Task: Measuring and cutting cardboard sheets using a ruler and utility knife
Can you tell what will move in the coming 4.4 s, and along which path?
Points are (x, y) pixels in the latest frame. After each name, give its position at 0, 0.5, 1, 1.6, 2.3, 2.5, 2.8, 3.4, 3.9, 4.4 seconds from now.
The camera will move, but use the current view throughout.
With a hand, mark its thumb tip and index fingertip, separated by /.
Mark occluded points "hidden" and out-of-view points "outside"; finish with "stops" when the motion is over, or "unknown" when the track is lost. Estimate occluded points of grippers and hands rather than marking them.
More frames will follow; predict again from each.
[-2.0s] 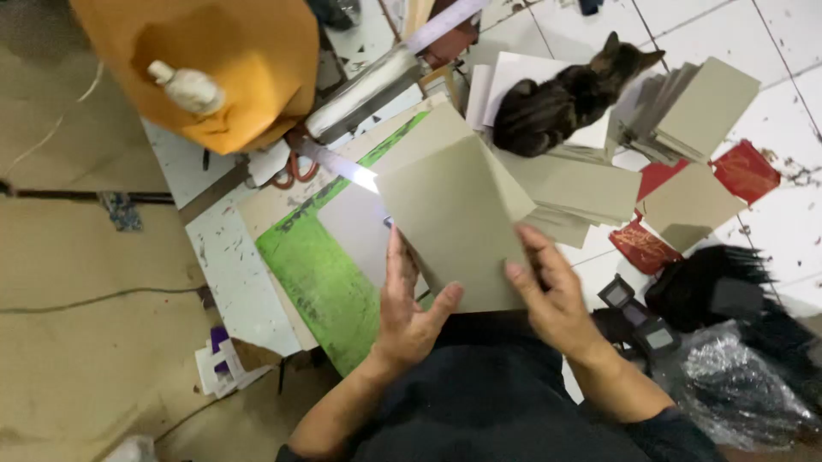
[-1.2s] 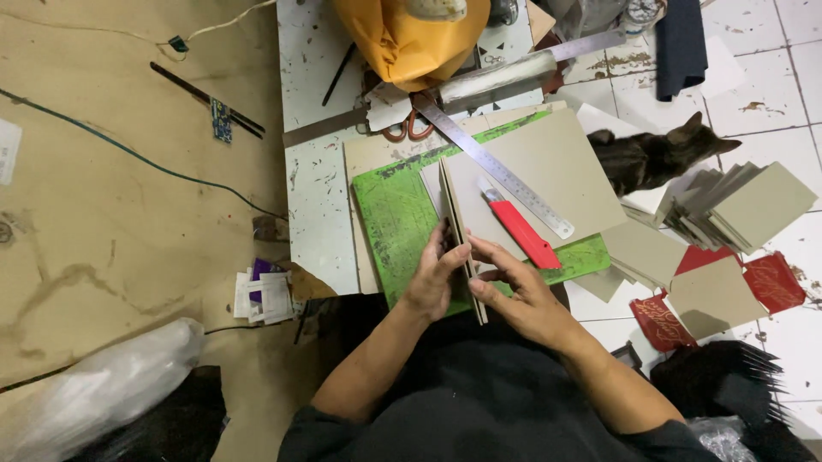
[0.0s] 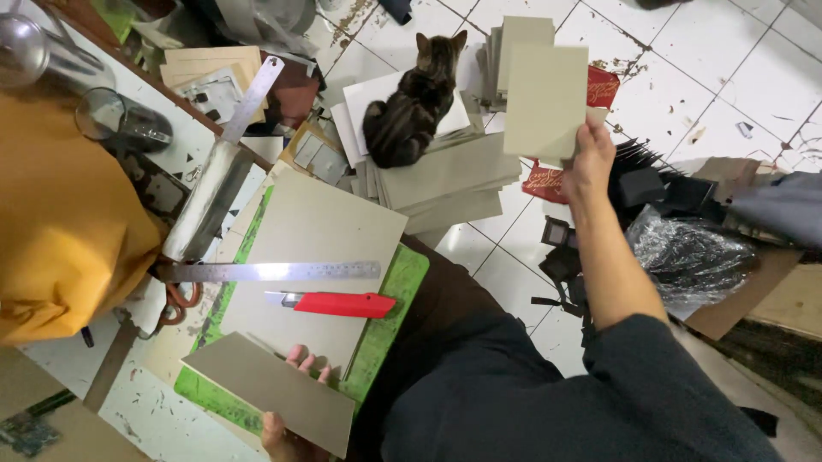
steel ruler: (270, 272) (270, 272) (270, 272) (270, 272) (285, 276) (288, 315) (339, 266) (315, 246) (315, 294) (315, 294)
red utility knife: (337, 304) (337, 304) (312, 312) (328, 272) (349, 306) (344, 347) (395, 339) (285, 323) (170, 456) (170, 456)
small grey cardboard piece: (546, 101) (521, 54) stops
small grey cardboard piece: (272, 389) (276, 384) (268, 369) (284, 347) (298, 350) (302, 390) outside (255, 417) (254, 398) (235, 444)
large grey cardboard sheets: (315, 263) (315, 263) (315, 263) (315, 263) (308, 284) (303, 318) (254, 416) (189, 384) (253, 349) (251, 414)
left hand: (273, 411)/(283, 353) (272, 381)/(273, 364) (264, 383)/(251, 380) (267, 333)/(216, 328) (275, 321)/(244, 306) (269, 357)/(255, 360) outside/(232, 442) (218, 459)/(192, 454) (234, 440)/(225, 428) outside
right hand: (579, 124)/(580, 108) (493, 153)/(493, 139) (324, 326)/(308, 290) (341, 285)/(357, 251) (363, 304)/(382, 268) (382, 329)/(374, 311) (413, 314)/(434, 317) (327, 289)/(330, 256) (300, 338)/(280, 309) (306, 366)/(277, 338)

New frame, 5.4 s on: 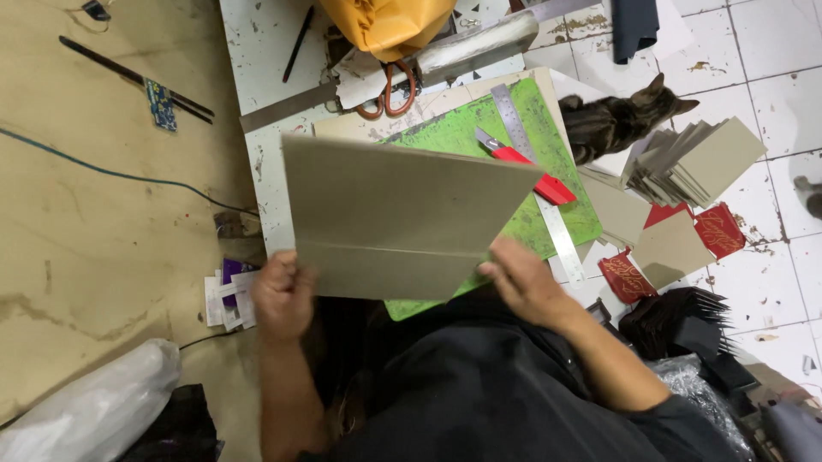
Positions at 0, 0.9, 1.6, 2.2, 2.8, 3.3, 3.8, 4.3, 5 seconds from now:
steel ruler: (538, 184) (536, 177) (491, 184) (491, 188) (489, 183) (439, 200) (422, 200) stops
red utility knife: (532, 173) (588, 238) (536, 252) (528, 247) (518, 253) (477, 267) (455, 255) (452, 241) (458, 241)
small grey cardboard piece: (385, 272) (393, 229) (390, 223) (374, 198) (374, 198) (394, 230) stops
large grey cardboard sheets: (398, 216) (439, 201) stops
left hand: (310, 272)/(311, 265) (380, 174)/(378, 171) (383, 172)/(366, 162) (443, 239)/(442, 209) (494, 296)/(511, 273) (428, 223)/(401, 159) stops
right hand: (484, 272)/(481, 253) (559, 255)/(583, 255) (523, 267)/(545, 268) (518, 278)/(545, 270) (533, 294)/(533, 247) (485, 304)/(487, 265) (471, 304)/(471, 262) stops

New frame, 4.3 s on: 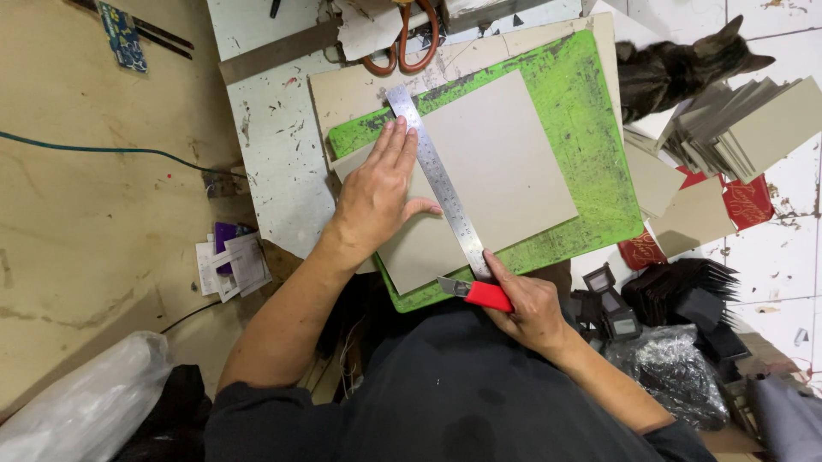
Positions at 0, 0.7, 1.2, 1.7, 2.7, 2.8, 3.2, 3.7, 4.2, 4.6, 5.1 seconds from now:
steel ruler: (439, 186) (441, 183) (441, 181) (443, 183) (452, 202) (452, 201) (451, 201) (449, 201) (445, 191) (450, 196) (448, 200)
red utility knife: (484, 295) (485, 292) (486, 292) (482, 290) (526, 264) (544, 243) (481, 170) (448, 147) (473, 207) (515, 287) (446, 139)
left hand: (443, 215)/(415, 135) (443, 213)/(416, 132) (445, 213)/(416, 133) (454, 224)/(416, 133) (463, 225)/(417, 136) (463, 224)/(420, 142) (465, 238)/(423, 145) (452, 229)/(423, 143) (468, 231)/(426, 139) (471, 232)/(427, 135) (455, 224)/(424, 139)
right hand: (480, 300)/(484, 255) (483, 297)/(486, 256) (483, 296)/(486, 254) (485, 296)/(487, 255) (525, 278)/(520, 244) (533, 256)/(539, 220) (495, 211)/(487, 162) (447, 222)/(459, 141) (499, 266)/(476, 203) (555, 357)/(522, 284) (444, 215)/(457, 133)

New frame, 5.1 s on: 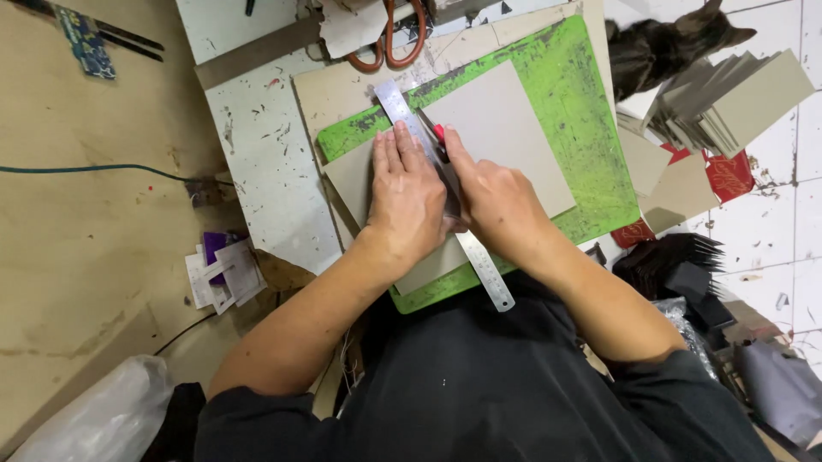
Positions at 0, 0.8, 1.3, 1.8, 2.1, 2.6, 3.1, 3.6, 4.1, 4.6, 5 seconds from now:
red utility knife: (441, 136) (515, 281) (441, 136) (488, 235) (513, 284) (438, 140) (485, 231) (498, 205) (433, 142) (512, 284) (522, 269)
left hand: (453, 221)/(417, 136) (473, 227)/(421, 133) (454, 217)/(420, 137) (470, 229)/(420, 138) (471, 230)/(420, 137) (452, 219)/(420, 137) (469, 229)/(417, 136) (468, 233)/(419, 138) (451, 228)/(418, 147) (469, 230)/(418, 139) (465, 231)/(417, 139)
right hand: (442, 214)/(452, 129) (549, 346)/(523, 280) (451, 222)/(450, 127) (518, 296)/(492, 232) (543, 343)/(523, 287) (459, 205)/(447, 133) (519, 295)/(491, 227) (537, 271)/(506, 200) (456, 200)/(435, 140) (542, 346)/(522, 287) (581, 308)/(527, 249)

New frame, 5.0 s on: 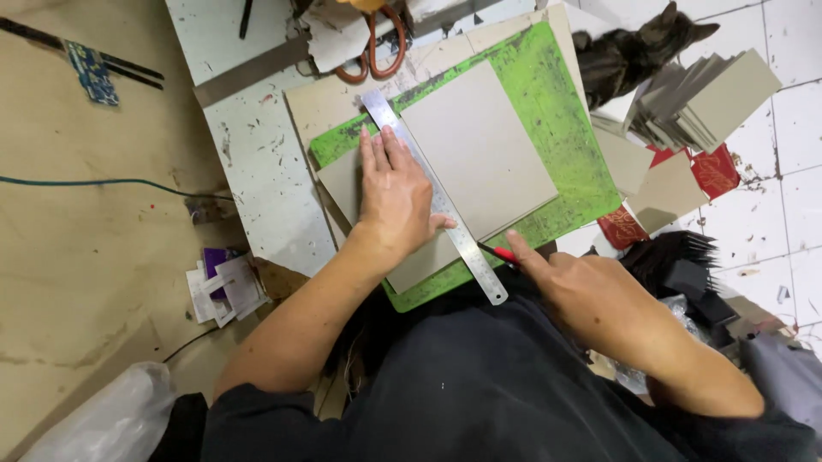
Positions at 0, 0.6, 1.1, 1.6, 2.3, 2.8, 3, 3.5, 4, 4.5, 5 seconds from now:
red utility knife: (507, 255) (422, 140) (443, 179) (505, 268) (422, 150) (509, 275) (470, 183) (427, 158) (511, 264) (410, 132) (500, 273)
left hand: (453, 226)/(401, 140) (450, 229)/(400, 144) (441, 223)/(401, 146) (454, 223)/(400, 138) (437, 210)/(404, 138) (459, 223)/(403, 138) (453, 226)/(399, 137) (441, 223)/(402, 145) (448, 229)/(401, 146) stops
right hand: (567, 289)/(511, 235) (443, 205)/(431, 135) (468, 230)/(448, 177) (561, 326)/(515, 266) (434, 218)/(430, 147) (567, 335)/(520, 275) (519, 245)/(475, 177) (447, 216)/(429, 157) (555, 320)/(522, 263) (445, 177)/(412, 131) (535, 332)/(510, 276)

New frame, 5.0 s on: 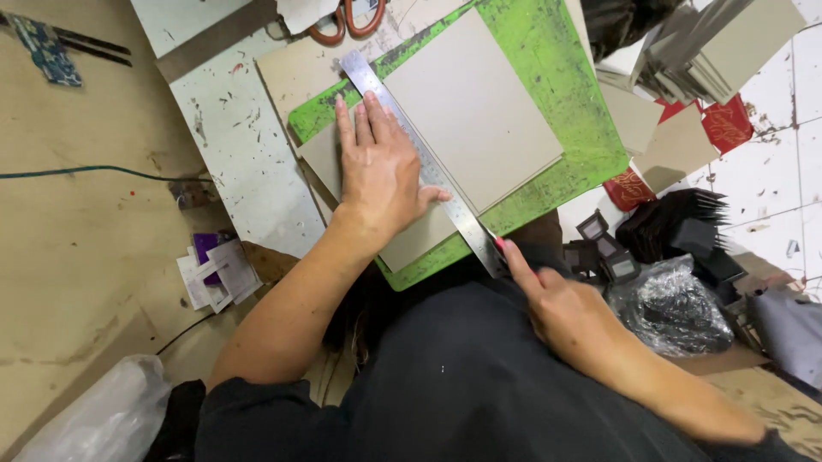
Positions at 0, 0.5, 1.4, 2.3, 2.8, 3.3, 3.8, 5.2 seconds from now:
steel ruler: (425, 166) (425, 172) (426, 171) (427, 176) (521, 119) (543, 103) (539, 79) (539, 79)
red utility knife: (500, 244) (402, 97) (498, 194) (478, 206) (586, 212) (626, 168) (507, 117) (514, 85)
small grey cardboard piece: (381, 191) (381, 191) (381, 191) (381, 191) (397, 190) (383, 199) (356, 203) (422, 192)
large grey cardboard sheets: (470, 113) (470, 113) (470, 113) (470, 113) (470, 113) (470, 113) (470, 113) (434, 193)
left hand: (443, 201)/(389, 114) (435, 200)/(387, 116) (444, 203)/(386, 114) (443, 205)/(387, 118) (403, 172)/(350, 100) (360, 125)/(362, 127) (346, 123)/(352, 116) (353, 205)/(348, 202)
right hand: (538, 304)/(510, 246) (443, 155)/(407, 91) (531, 257)/(506, 188) (489, 248)/(482, 196) (557, 227)/(585, 192) (592, 179)/(629, 166) (490, 163)/(524, 127) (512, 112)/(541, 82)

